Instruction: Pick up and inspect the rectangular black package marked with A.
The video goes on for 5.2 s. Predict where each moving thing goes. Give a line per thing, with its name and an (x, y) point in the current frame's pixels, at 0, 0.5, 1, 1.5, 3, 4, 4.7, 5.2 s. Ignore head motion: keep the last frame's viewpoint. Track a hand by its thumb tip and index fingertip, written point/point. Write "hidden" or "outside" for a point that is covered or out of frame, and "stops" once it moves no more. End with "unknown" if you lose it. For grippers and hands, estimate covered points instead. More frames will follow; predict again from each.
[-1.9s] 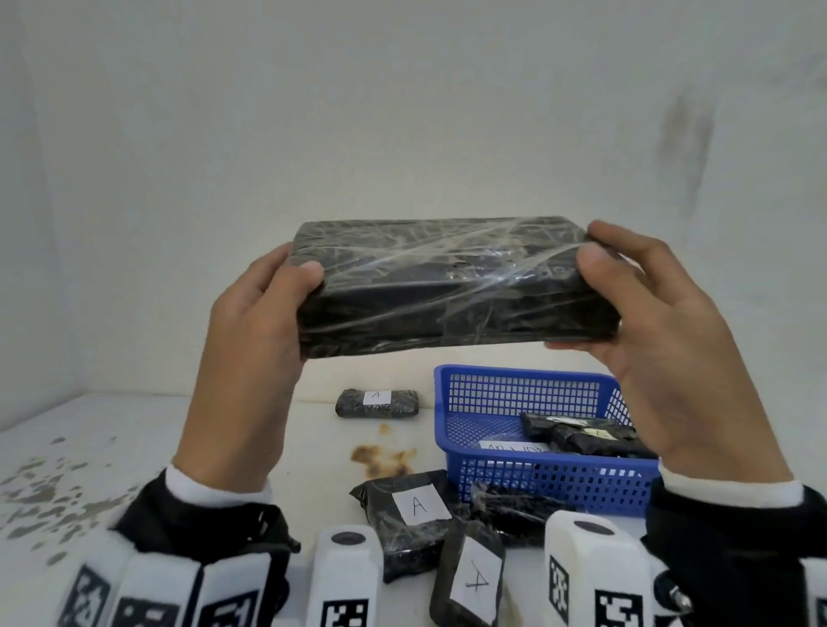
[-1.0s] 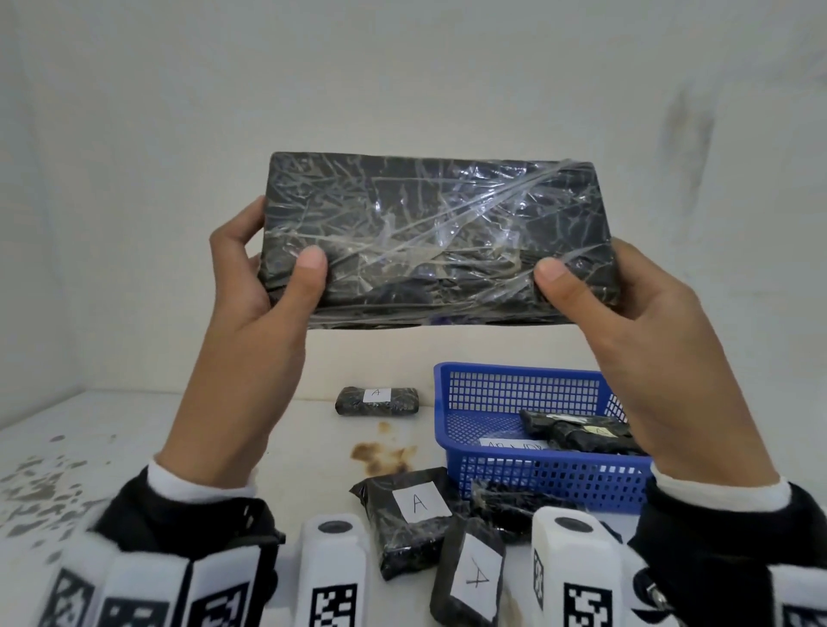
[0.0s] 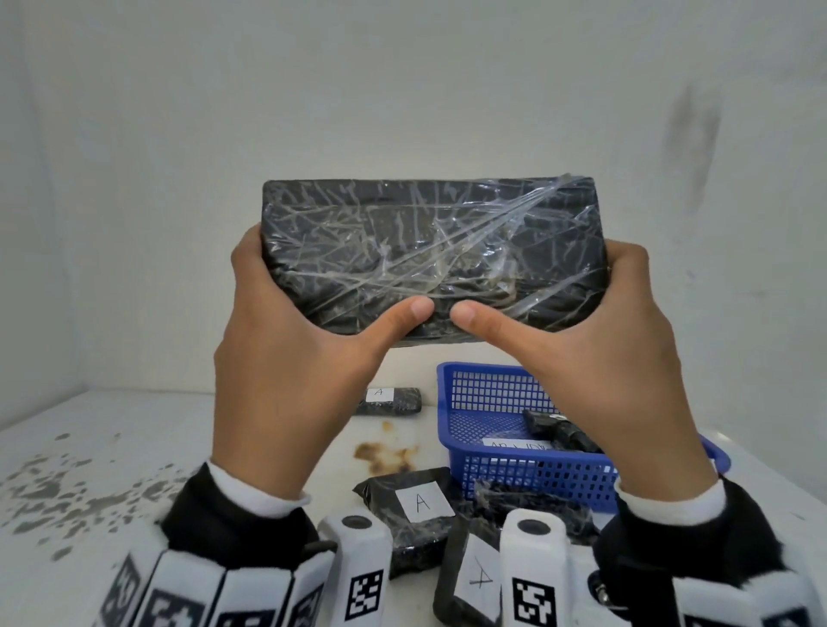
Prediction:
large rectangular black package marked A: (434, 257) (430, 253) (439, 257) (434, 252) (430, 288) (419, 300) (428, 302) (421, 277)
left hand: (437, 306)/(299, 209) (402, 280)/(291, 212) (361, 256)/(292, 231) (255, 234)/(270, 186) (305, 237)/(312, 233) (432, 292)/(285, 237) (438, 297)/(297, 268) (305, 249)/(277, 223)
right hand: (462, 309)/(568, 238) (478, 280)/(570, 226) (507, 267)/(584, 226) (549, 245)/(591, 223) (563, 246)/(577, 192) (468, 290)/(589, 187) (475, 282)/(571, 220) (528, 255)/(552, 212)

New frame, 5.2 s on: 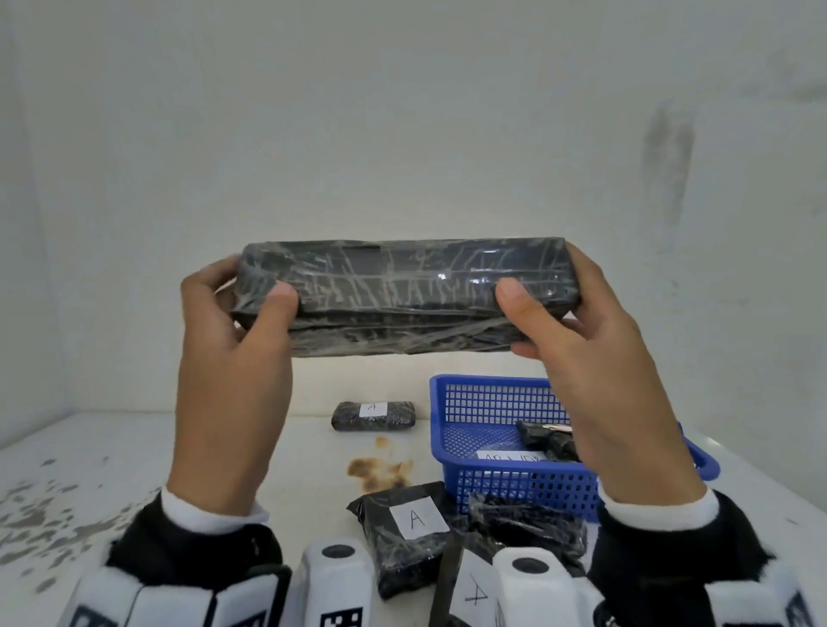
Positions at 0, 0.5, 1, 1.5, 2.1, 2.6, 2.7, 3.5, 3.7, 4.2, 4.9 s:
large rectangular black package marked A: (406, 296) (412, 299) (429, 302) (423, 304) (422, 297) (443, 267) (427, 265) (416, 265) (422, 267) (408, 263) (404, 266)
left hand: (292, 272)/(264, 247) (228, 246)/(248, 272) (375, 297)/(279, 256) (425, 332)/(276, 258) (280, 246)/(261, 264) (312, 300)/(304, 254) (324, 285)/(290, 252) (401, 318)/(283, 223) (418, 333)/(292, 237) (369, 300)/(263, 227) (244, 272)/(258, 245)
right hand: (507, 273)/(531, 230) (546, 262)/(542, 255) (524, 276)/(555, 241) (459, 321)/(554, 232) (520, 266)/(558, 227) (527, 281)/(565, 221) (514, 287)/(542, 232) (469, 312)/(550, 225) (466, 314)/(550, 229) (465, 300)/(544, 224) (552, 263)/(542, 230)

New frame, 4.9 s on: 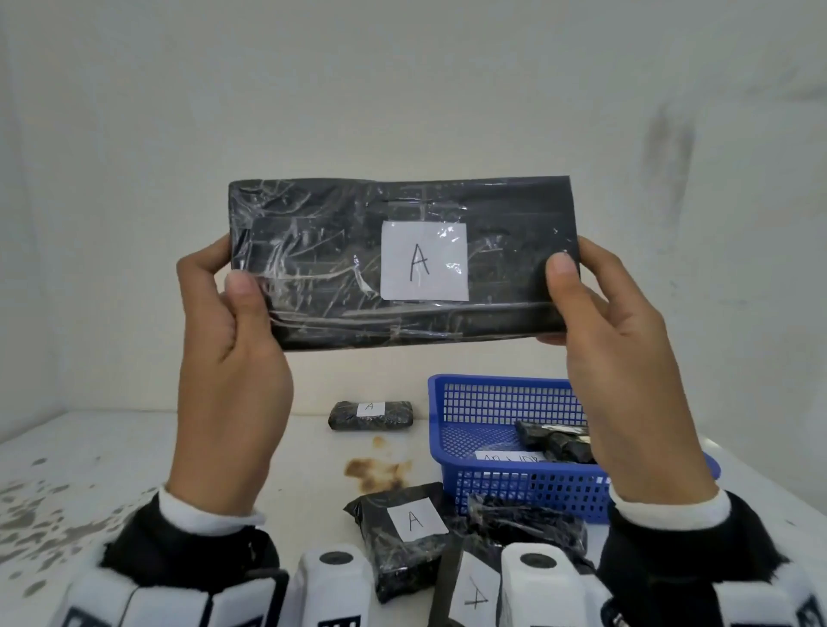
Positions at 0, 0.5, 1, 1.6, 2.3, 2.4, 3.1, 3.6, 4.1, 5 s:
large rectangular black package marked A: (404, 262) (417, 268) (401, 289) (404, 321) (402, 333) (401, 335) (424, 321) (411, 371) (401, 319) (406, 336)
left hand: (240, 267)/(254, 239) (298, 265)/(275, 255) (363, 289)/(261, 272) (395, 304)/(256, 256) (294, 262)/(246, 262) (290, 258)/(246, 259) (360, 303)/(293, 214) (418, 398)/(376, 260) (439, 371)/(379, 288) (384, 304)/(366, 287)
right hand: (556, 260)/(546, 227) (546, 263)/(554, 242) (463, 301)/(541, 261) (443, 312)/(528, 251) (541, 259)/(536, 234) (533, 262)/(538, 240) (514, 280)/(557, 253) (448, 348)/(443, 243) (454, 325)/(448, 269) (444, 311)/(467, 314)

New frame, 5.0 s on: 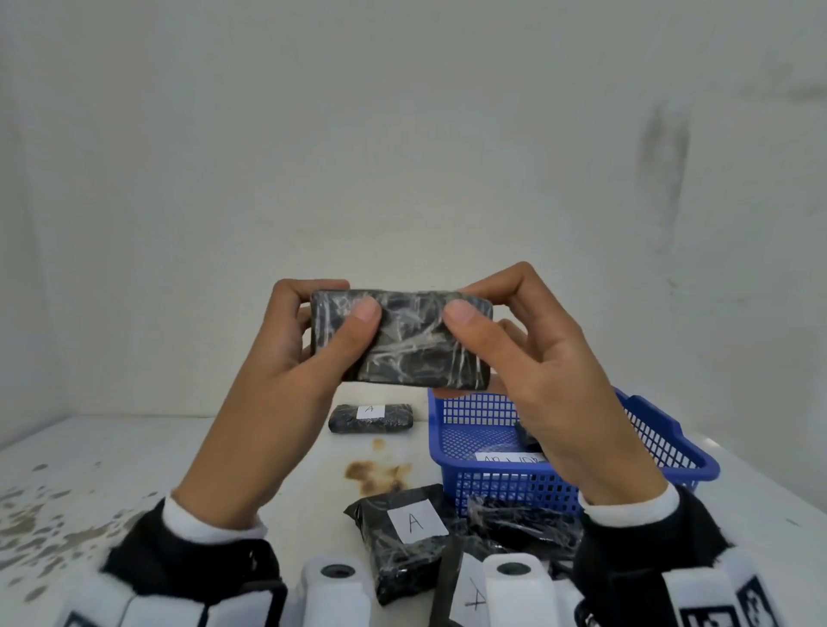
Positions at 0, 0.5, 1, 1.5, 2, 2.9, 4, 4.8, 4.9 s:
large rectangular black package marked A: (402, 337) (406, 359) (406, 288) (408, 277) (405, 278) (412, 299) (411, 328) (418, 339) (418, 341)
left hand: (380, 306)/(362, 290) (344, 296)/(373, 323) (375, 354)/(361, 280) (422, 328)/(351, 292) (422, 342)/(349, 278) (399, 326)/(350, 233) (389, 316)/(355, 243) (391, 308)/(354, 303) (389, 308)/(352, 307)
right hand: (439, 313)/(463, 315) (441, 335)/(455, 335) (440, 362)/(479, 248) (448, 351)/(464, 262) (436, 342)/(450, 268) (421, 324)/(473, 223) (430, 311)/(478, 248) (439, 309)/(479, 261) (450, 310)/(477, 264)

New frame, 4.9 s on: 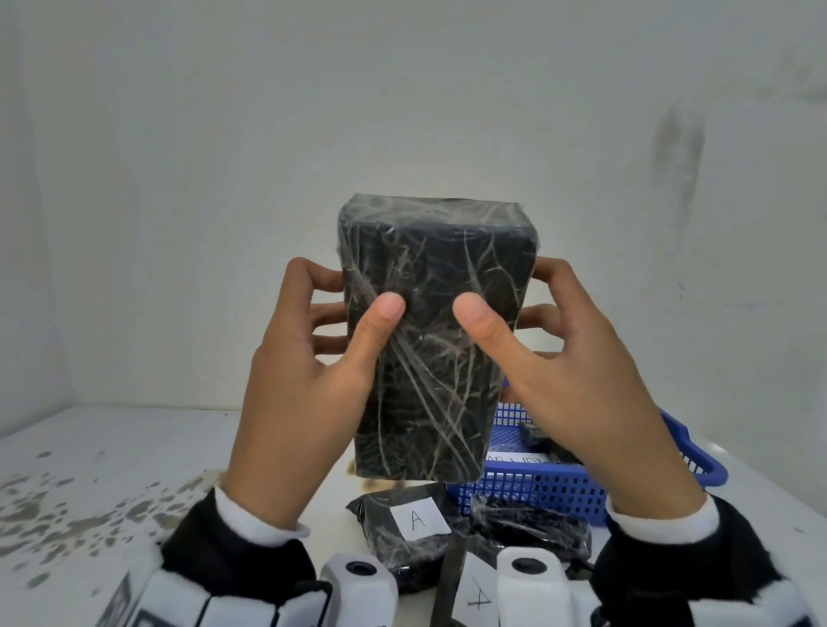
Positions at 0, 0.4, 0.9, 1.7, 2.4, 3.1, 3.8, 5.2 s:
large rectangular black package marked A: (430, 336) (422, 342) (424, 327) (418, 324) (432, 310) (409, 264) (413, 283) (404, 340)
left hand: (402, 302)/(363, 300) (411, 302)/(374, 234) (362, 273)/(364, 287) (384, 283)/(394, 301) (412, 352)/(376, 286) (405, 331)/(362, 243) (391, 308)/(359, 239) (386, 306)/(361, 270)
right hand: (464, 305)/(491, 260) (468, 298)/(480, 256) (482, 292)/(484, 248) (467, 302)/(466, 272) (464, 345)/(494, 250) (427, 334)/(467, 249) (450, 325)/(469, 244) (433, 317)/(465, 289)

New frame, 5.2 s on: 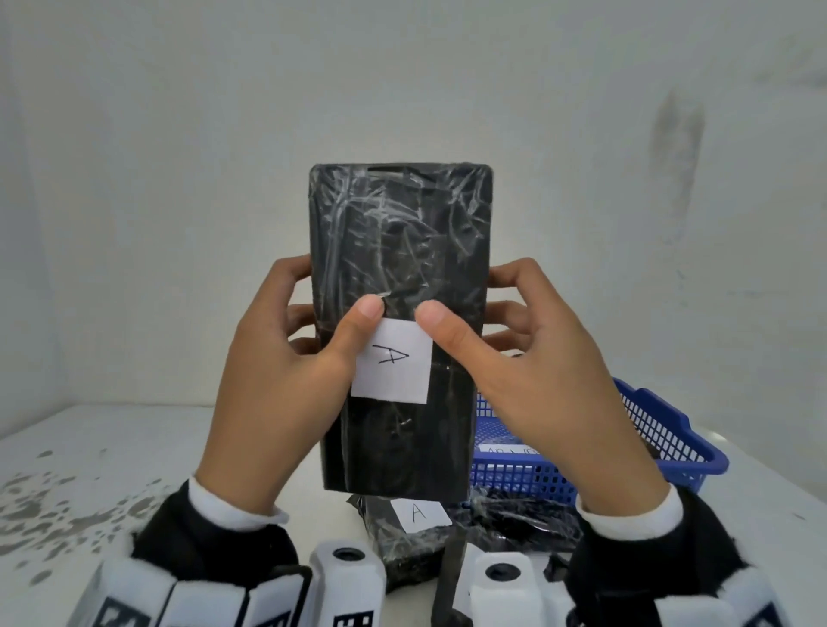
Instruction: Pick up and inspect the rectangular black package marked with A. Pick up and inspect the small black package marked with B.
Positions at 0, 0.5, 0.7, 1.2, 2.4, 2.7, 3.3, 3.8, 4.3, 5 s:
large rectangular black package marked A: (399, 330) (410, 346) (410, 353) (419, 364) (367, 260) (398, 267) (401, 274) (399, 293) (401, 316) (321, 428)
left hand: (381, 296)/(354, 259) (387, 296)/(359, 287) (385, 286)/(359, 295) (392, 289)/(347, 215) (250, 245)/(235, 266) (319, 287)/(269, 265) (370, 312)/(264, 239) (366, 301)/(263, 259) (336, 323)/(276, 280) (275, 417)/(267, 427)
right hand: (428, 305)/(461, 278) (443, 287)/(491, 198) (436, 292)/(488, 211) (436, 284)/(491, 185) (444, 364)/(503, 234) (480, 344)/(521, 222) (472, 316)/(536, 217) (471, 305)/(545, 214) (469, 325)/(510, 318) (489, 442)/(497, 465)

